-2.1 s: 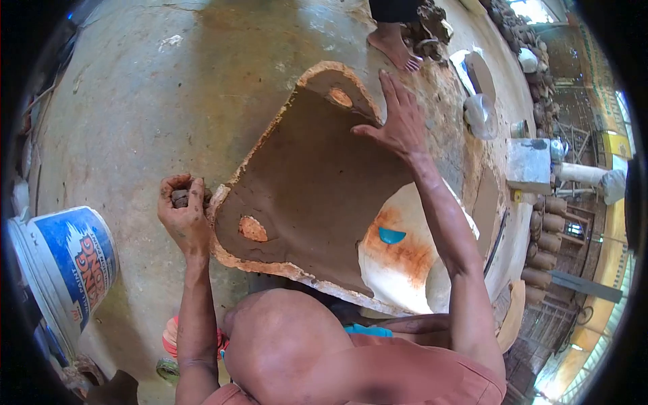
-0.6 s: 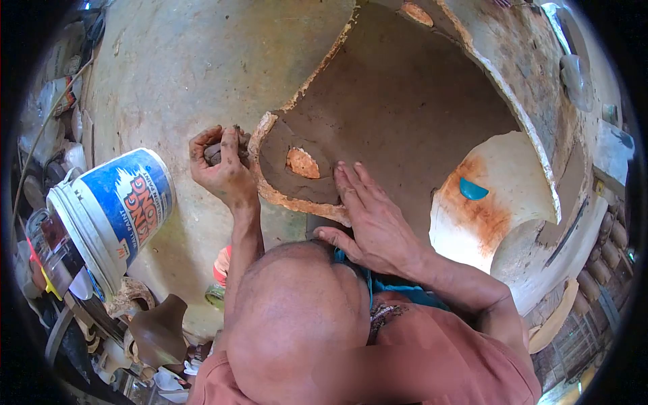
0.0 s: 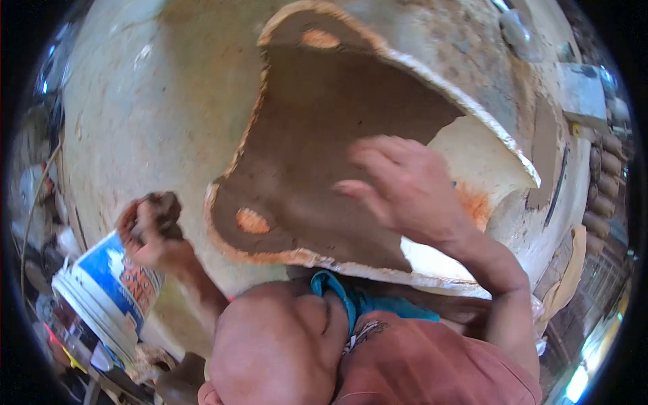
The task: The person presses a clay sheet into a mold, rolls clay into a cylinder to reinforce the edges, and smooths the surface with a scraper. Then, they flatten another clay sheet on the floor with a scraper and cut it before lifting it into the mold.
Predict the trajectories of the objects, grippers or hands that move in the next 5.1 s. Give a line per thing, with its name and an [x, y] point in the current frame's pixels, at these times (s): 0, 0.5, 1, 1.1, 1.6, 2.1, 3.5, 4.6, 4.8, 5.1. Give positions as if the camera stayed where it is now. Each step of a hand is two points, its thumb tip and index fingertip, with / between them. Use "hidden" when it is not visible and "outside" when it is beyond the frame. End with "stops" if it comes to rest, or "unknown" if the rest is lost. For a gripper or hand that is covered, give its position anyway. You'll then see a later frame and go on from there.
small lump of brown clay: [160, 213] [432, 174] [556, 336] [582, 356] hidden [570, 370] hidden hidden hidden hidden
blue half-moon scraper: [438, 188] [438, 188] [438, 188] [438, 188] [438, 188] [438, 188] [438, 188] [560, 156] [523, 128] [494, 128]
red plastic scraper: hidden [514, 152] [514, 152] [514, 152] [514, 152] [514, 152] [514, 152] [514, 152] [512, 151] [531, 162]
left hand: [143, 201]/[133, 199] [395, 188]/[383, 125] outside/[219, 387] unknown
right hand: [343, 195]/[362, 157] [423, 197]/[424, 124] [559, 341]/[554, 307] [584, 368]/[581, 332] unknown

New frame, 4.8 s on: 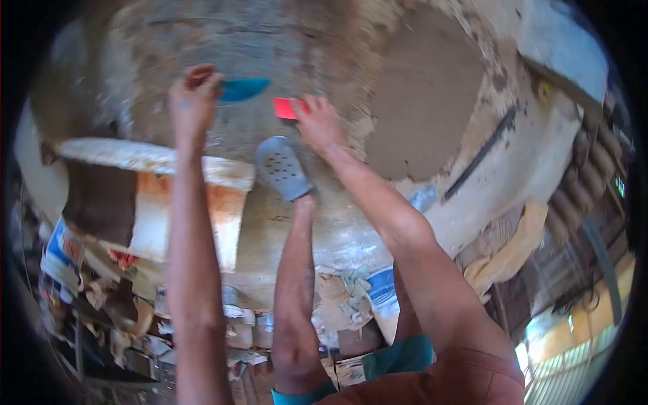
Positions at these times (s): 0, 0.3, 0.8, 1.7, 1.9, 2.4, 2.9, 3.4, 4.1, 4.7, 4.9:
red plastic scraper: [289, 108] [321, 126] [461, 179] outside outside [436, 174] [487, 63] [467, 34] [396, 31] [375, 183] [426, 80]
left hand: [219, 73]/[212, 65] [210, 87]/[181, 84] [502, 284]/[500, 263] [524, 207]/[514, 192] [498, 268]/[487, 255] [448, 299]/[444, 278] [473, 270]/[464, 254] [492, 255]/[483, 236] [486, 254]/[478, 236] [466, 265]/[462, 243] [464, 267]/[459, 246]
right hand: [302, 120]/[296, 100] [338, 136]/[338, 131] [468, 185]/[463, 180] outside outside [434, 170]/[433, 172] [481, 56]/[481, 61] [464, 40]/[464, 39] [408, 39]/[409, 40] [385, 181]/[383, 176] [436, 92]/[434, 85]

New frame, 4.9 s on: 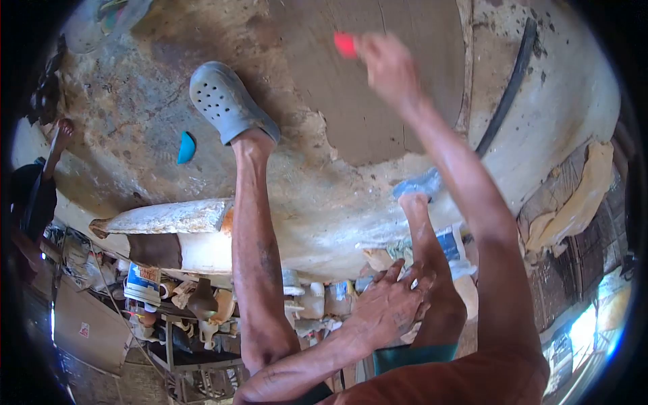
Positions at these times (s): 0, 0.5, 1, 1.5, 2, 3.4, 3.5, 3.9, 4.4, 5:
red plastic scraper: [345, 44] [367, 126] [391, 135] [412, 143] hidden [429, 133] [424, 133] [365, 140] [389, 124] [391, 129]
left hand: [423, 301]/[427, 269] [436, 300]/[439, 265] [434, 295]/[434, 264] [429, 290]/[431, 259] [428, 277]/[427, 248] [415, 280]/[413, 246] [419, 283]/[415, 250] [423, 281]/[420, 248] [414, 266]/[402, 234] [276, 179]/[253, 142]
right hand: [367, 53]/[357, 45] [378, 134]/[373, 126] outside [413, 151]/[411, 147] [423, 24]/[418, 19] [424, 141]/[427, 138] [417, 143]/[419, 140] [366, 154]/[367, 145] [379, 123]/[383, 126] outside

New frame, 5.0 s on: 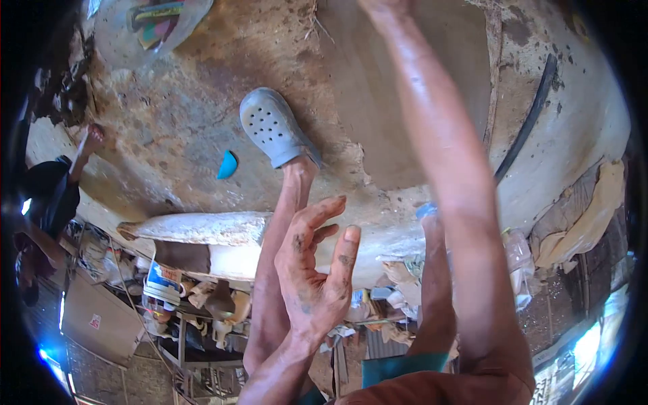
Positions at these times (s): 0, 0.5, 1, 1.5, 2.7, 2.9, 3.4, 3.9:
red plastic scraper: [420, 161] [422, 166] [417, 12] [446, 171] [229, 43] stops
flat clay sheet: [395, 91] [395, 91] [395, 91] [395, 91] [395, 91] [395, 91] [395, 91] [391, 108]
frayed beige backing cloth: [494, 71] [494, 71] [494, 71] [494, 71] [494, 71] [494, 71] [501, 158] [496, 167]
left hand: [353, 231]/[335, 201] [429, 259]/[421, 231] [439, 254]/[430, 231] [443, 259]/[436, 240] [370, 203]/[362, 195] [395, 223]/[388, 217] [456, 207]/[454, 180] [455, 192]/[466, 168]
right hand: outside [430, 172]/[426, 165] [442, 24]/[433, 16] [453, 175]/[452, 170] [424, 137]/[436, 130] [482, 160]/[492, 160] [484, 177]/[486, 179] [491, 189]/[493, 192]

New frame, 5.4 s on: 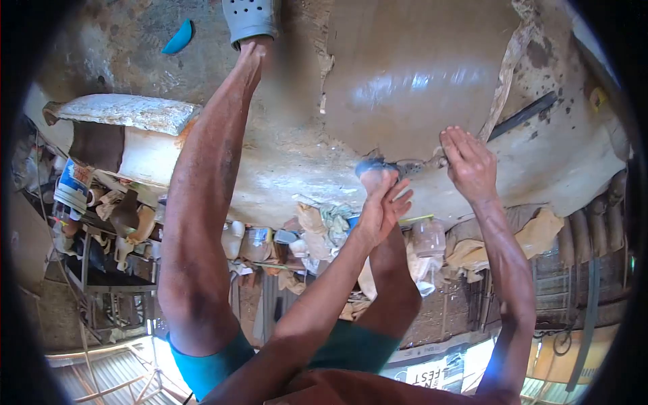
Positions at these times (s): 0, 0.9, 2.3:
flat clay sheet: [415, 76] [399, 71] [462, 206]
frayed beige backing cloth: [508, 71] [493, 97] [371, 229]
left hand: [385, 169]/[397, 172] [399, 126]/[395, 118] [392, 333]/[382, 321]
right hand: [454, 151]/[445, 130] [423, 151]/[418, 119] [500, 328]/[493, 315]

